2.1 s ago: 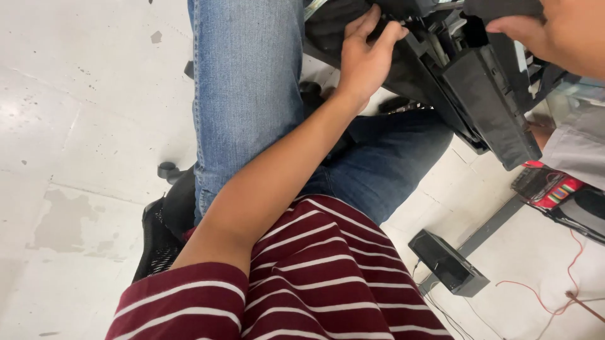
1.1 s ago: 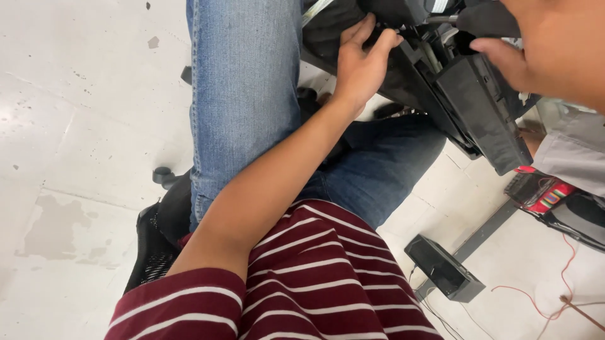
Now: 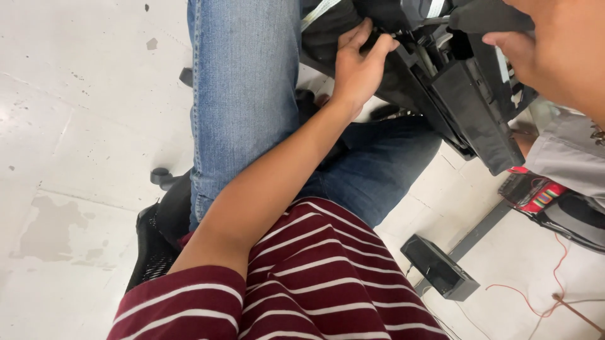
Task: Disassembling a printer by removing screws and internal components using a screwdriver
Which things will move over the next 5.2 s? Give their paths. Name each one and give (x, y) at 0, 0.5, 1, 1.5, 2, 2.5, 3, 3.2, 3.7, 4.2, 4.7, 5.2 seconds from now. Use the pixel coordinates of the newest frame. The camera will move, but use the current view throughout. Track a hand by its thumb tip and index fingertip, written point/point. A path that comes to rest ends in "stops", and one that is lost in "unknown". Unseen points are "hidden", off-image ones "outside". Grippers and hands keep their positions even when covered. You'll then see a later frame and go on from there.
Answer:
black-handled screwdriver: (492, 32) (498, 24) (478, 15) (495, 18) (487, 16) (496, 5) (509, 23) (505, 23) (494, 23) stops
left hand: (392, 39)/(372, 23) (396, 32)/(377, 18) (392, 33)/(374, 18) (393, 33)/(375, 18) (394, 31)/(372, 18) (394, 31)/(375, 14) (397, 29)/(383, 12) (396, 30)/(377, 14) (397, 32)/(379, 14) (396, 29)/(376, 15) (395, 30)/(382, 16) (395, 28)/(382, 16)

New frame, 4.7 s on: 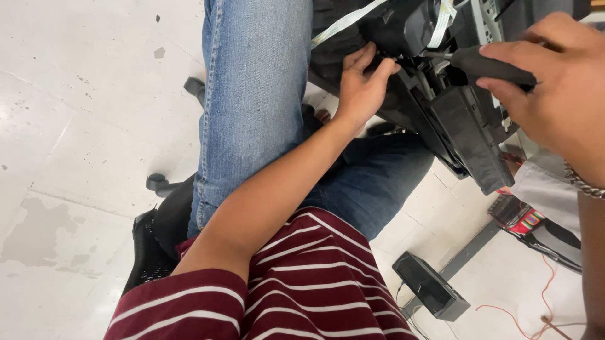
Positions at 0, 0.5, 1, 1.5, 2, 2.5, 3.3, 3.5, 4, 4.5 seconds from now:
black-handled screwdriver: (475, 62) (477, 60) (478, 57) (480, 61) (479, 58) (482, 50) (486, 50) (481, 55) stops
left hand: (391, 61)/(380, 47) (392, 60)/(380, 47) (390, 62)/(375, 45) (391, 62)/(379, 45) (390, 60)/(377, 44) (393, 61)/(376, 45) (395, 60)/(377, 45) (395, 61)/(378, 45) (395, 66)/(398, 57) (394, 63)/(404, 61)
right hand: (482, 77)/(487, 48) (488, 64)/(513, 54) (489, 64)/(492, 42) (488, 75)/(497, 46) (484, 72)/(491, 47) (478, 70)/(516, 28) (484, 73)/(526, 20) (501, 55)/(531, 35) (492, 72)/(508, 40) (490, 77)/(516, 35)

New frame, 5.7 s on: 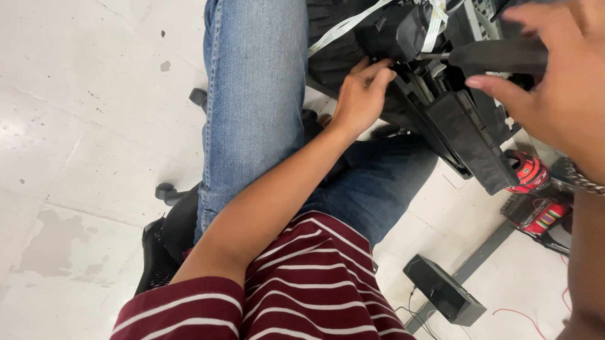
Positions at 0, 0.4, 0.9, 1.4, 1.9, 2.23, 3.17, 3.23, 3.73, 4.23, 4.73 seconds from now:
black-handled screwdriver: (475, 57) (475, 59) (475, 63) (477, 66) (480, 62) (473, 66) (486, 73) (491, 72) (507, 73) hidden hidden
left hand: (390, 72)/(395, 62) (388, 75)/(375, 60) (391, 74)/(378, 49) (390, 73)/(376, 52) (392, 73)/(378, 51) (388, 75)/(380, 64) (389, 74)/(389, 65) (389, 74)/(389, 66) (387, 75)/(394, 68) (393, 70)/(377, 69) (409, 93)/(418, 74)
right hand: (474, 79)/(515, 11) (473, 79)/(515, 16) (492, 64)/(529, 49) (491, 81)/(496, 53) (505, 80)/(506, 52) (482, 69)/(515, 50) (494, 83)/(516, 58) (499, 81)/(521, 57) (531, 79)/(547, 61) unknown

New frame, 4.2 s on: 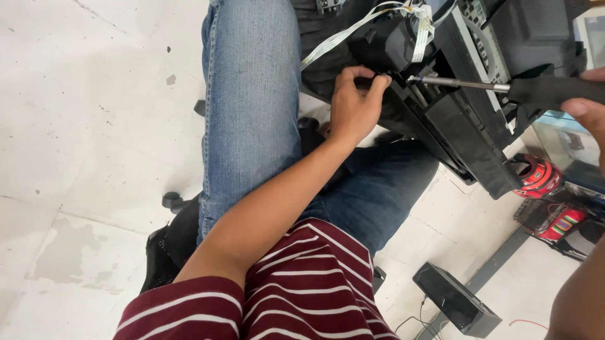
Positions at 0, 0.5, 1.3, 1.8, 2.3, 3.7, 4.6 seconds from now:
black-handled screwdriver: hidden hidden (545, 239) (503, 208) (526, 205) (536, 152) (497, 104)
black printer housing: (477, 42) (477, 42) (477, 42) (477, 42) (486, 53) (475, 50) (476, 36)
black hinged printer tray cover: (473, 144) (473, 144) (473, 144) (473, 144) (473, 144) (432, 159) (443, 144)
left hand: (385, 79)/(371, 79) (399, 102)/(407, 83) (339, 56)/(336, 57) (353, 16)/(351, 4) (421, 71)/(371, 47) (377, 87)/(360, 49) (382, 91)/(359, 50)

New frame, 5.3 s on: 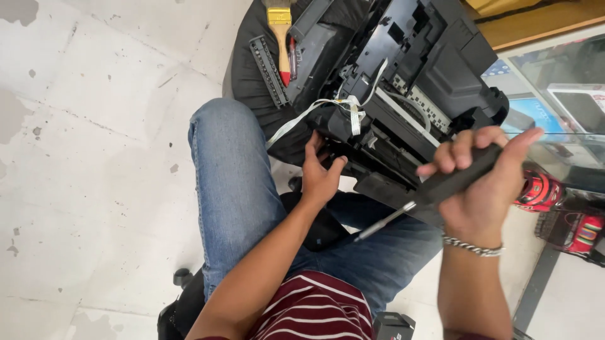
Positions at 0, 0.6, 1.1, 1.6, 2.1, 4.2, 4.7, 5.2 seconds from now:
black-handled screwdriver: (435, 190) (468, 190) (371, 155) (357, 161) (372, 155) (507, 262) (450, 227) (451, 259)
black hinged printer tray cover: (392, 192) (392, 192) (392, 192) (392, 192) (392, 192) (392, 192) (408, 189) (418, 207)
left hand: (342, 157)/(316, 130) (343, 157)/(317, 131) (347, 155)/(317, 129) (346, 159)/(316, 130) (345, 158)/(315, 130) (336, 130)/(311, 106) (346, 137)/(332, 99) (341, 139)/(336, 108)
right hand: (541, 135)/(476, 145) (575, 205)/(569, 166) (368, 158)/(379, 157) (352, 164)/(360, 165) (386, 163)/(403, 159) (527, 236)/(540, 234) (424, 210)/(446, 194) (428, 246)/(432, 225)

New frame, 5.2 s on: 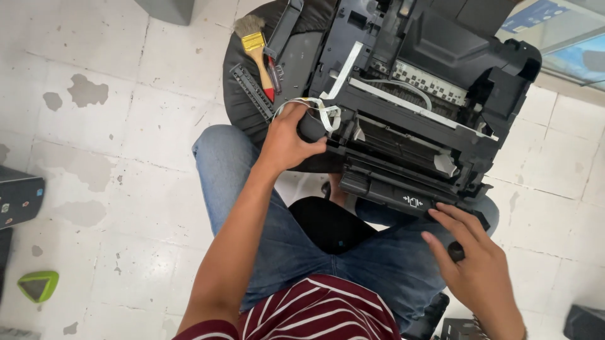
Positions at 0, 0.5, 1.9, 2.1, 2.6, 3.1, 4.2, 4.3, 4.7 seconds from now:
black printer housing: (421, 85) (419, 76) (418, 72) (418, 74) (412, 81) (414, 75) (404, 67) (403, 64) (415, 70)
left hand: (324, 139)/(313, 111) (326, 140)/(313, 114) (315, 134)/(301, 104) (318, 132)/(300, 102) (311, 134)/(294, 102) (302, 133)/(288, 102) (318, 133)/(287, 95) (308, 128)/(291, 110) (335, 36)/(324, 11)
right hand: (428, 238)/(431, 214) (392, 133)/(398, 94) (372, 123)/(380, 90) (373, 122)/(382, 88) (374, 121)/(383, 88) (374, 122)/(385, 89) (376, 124)/(387, 91) (376, 125)/(388, 92) (379, 134)/(390, 100)

